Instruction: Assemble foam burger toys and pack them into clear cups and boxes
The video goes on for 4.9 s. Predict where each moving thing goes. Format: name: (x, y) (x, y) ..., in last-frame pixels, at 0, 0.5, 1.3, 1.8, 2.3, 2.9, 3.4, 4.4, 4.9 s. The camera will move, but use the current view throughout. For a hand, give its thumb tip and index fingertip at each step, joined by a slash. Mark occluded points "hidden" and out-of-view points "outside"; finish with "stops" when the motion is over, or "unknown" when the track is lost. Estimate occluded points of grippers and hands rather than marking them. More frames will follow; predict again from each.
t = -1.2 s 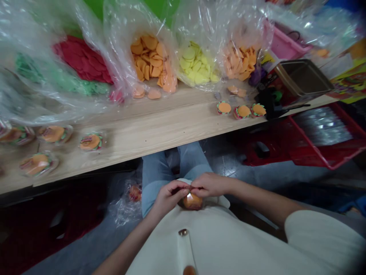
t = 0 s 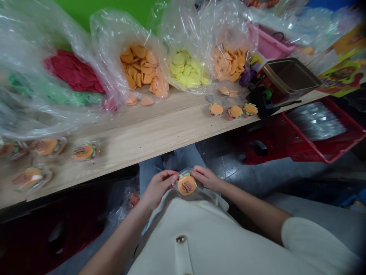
foam burger in labelled clear case: (186, 184) (181, 188) (185, 175) (180, 126) (181, 125) (179, 123) (163, 133) (130, 130) (131, 130)
foam burger toy: (216, 109) (216, 109) (216, 109) (216, 109) (216, 109) (216, 109) (216, 109) (216, 109) (186, 116)
clear plastic clamshell case: (212, 103) (212, 103) (212, 103) (212, 103) (212, 103) (212, 103) (212, 103) (211, 98) (191, 109)
left hand: (178, 176)/(179, 176) (176, 175)/(174, 172) (183, 175)/(185, 168) (180, 122)/(181, 122) (182, 122)/(181, 121) (168, 119)/(175, 115) (147, 129)/(156, 122) (124, 121)/(123, 128) (190, 123)/(190, 124)
right hand: (191, 173)/(196, 179) (191, 177)/(194, 181) (189, 167)/(194, 173) (281, 98)/(278, 101) (284, 104)/(280, 107) (213, 133)/(211, 122) (174, 142)/(178, 124) (214, 93)/(211, 92) (203, 94)/(200, 93)

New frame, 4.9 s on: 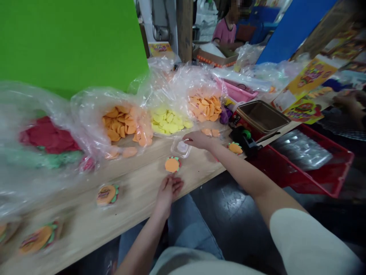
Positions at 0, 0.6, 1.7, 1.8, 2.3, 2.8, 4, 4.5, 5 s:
foam burger toy: (172, 164) (165, 184) outside outside (163, 261) (159, 223) outside outside outside
clear plastic clamshell case: (178, 154) (165, 183) outside outside (164, 256) (159, 220) outside outside outside
left hand: (174, 178)/(175, 177) (163, 198)/(165, 199) outside outside outside/(155, 251) (156, 241)/(142, 226) outside outside outside
right hand: (187, 142)/(184, 140) (170, 204)/(159, 191) outside outside (162, 245)/(171, 256) (171, 211)/(166, 219) outside outside outside

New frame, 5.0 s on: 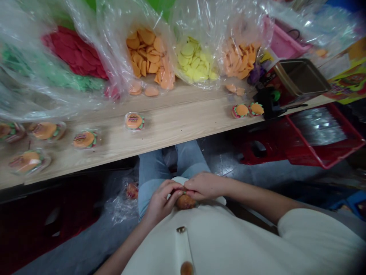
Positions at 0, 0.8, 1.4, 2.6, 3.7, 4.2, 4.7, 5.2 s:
foam burger toy: (185, 201) (186, 202) (185, 204) (192, 195) (189, 167) (184, 153) (181, 144) (173, 141)
clear plastic clamshell case: (185, 200) (186, 202) (185, 204) (191, 193) (189, 166) (184, 153) (181, 144) (173, 142)
left hand: (180, 192)/(184, 189) (185, 196)/(187, 194) (187, 197)/(185, 198) (187, 190)/(186, 185) (180, 161)/(178, 162) (176, 150)/(176, 139) (172, 147)/(166, 130) (166, 137)/(170, 136)
right hand: (188, 193)/(189, 196) (191, 201)/(190, 197) (190, 201)/(191, 198) (198, 190)/(196, 187) (197, 155)/(194, 156) (190, 136)/(185, 141) (195, 146)/(192, 156) (187, 139)/(188, 150)

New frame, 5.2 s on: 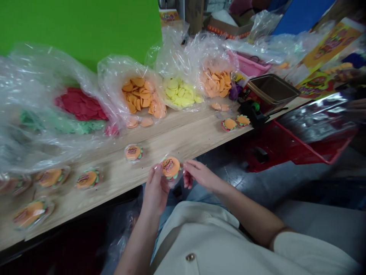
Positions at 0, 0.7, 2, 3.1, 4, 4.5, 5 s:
foam burger toy: (170, 168) (178, 180) (181, 223) (181, 232) (180, 237) (174, 220) (177, 182)
clear plastic clamshell case: (170, 169) (178, 180) (181, 223) (181, 232) (180, 237) (174, 219) (175, 182)
left hand: (163, 166)/(167, 163) (172, 187)/(170, 176) unknown
right hand: (183, 163)/(186, 173) (185, 179)/(181, 172) (185, 211)/(178, 206) (188, 226)/(188, 226) (184, 231)/(187, 230) (179, 210)/(182, 209) (186, 170)/(180, 168)

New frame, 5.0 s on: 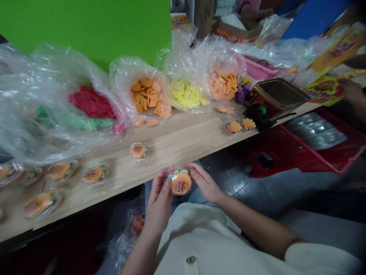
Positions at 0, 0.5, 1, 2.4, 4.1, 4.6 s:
foam burger toy: (180, 182) (177, 177) (182, 178) (171, 168) hidden hidden
clear plastic clamshell case: (179, 181) (175, 174) (181, 178) (170, 160) hidden hidden
left hand: (168, 181)/(167, 171) (172, 176)/(168, 167) (167, 170)/(182, 167) (162, 168)/(164, 160) unknown
right hand: (190, 170)/(183, 168) (188, 171)/(183, 164) (188, 163)/(182, 159) (177, 161)/(171, 153) unknown

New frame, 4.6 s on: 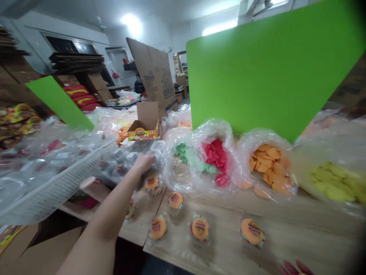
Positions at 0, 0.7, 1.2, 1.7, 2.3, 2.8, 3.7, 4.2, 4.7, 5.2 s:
clear plastic clamshell case: hidden (284, 250) outside (333, 252) outside outside outside outside outside outside
left hand: (157, 159)/(156, 155) outside outside (341, 269)/(313, 240) outside outside outside outside outside outside

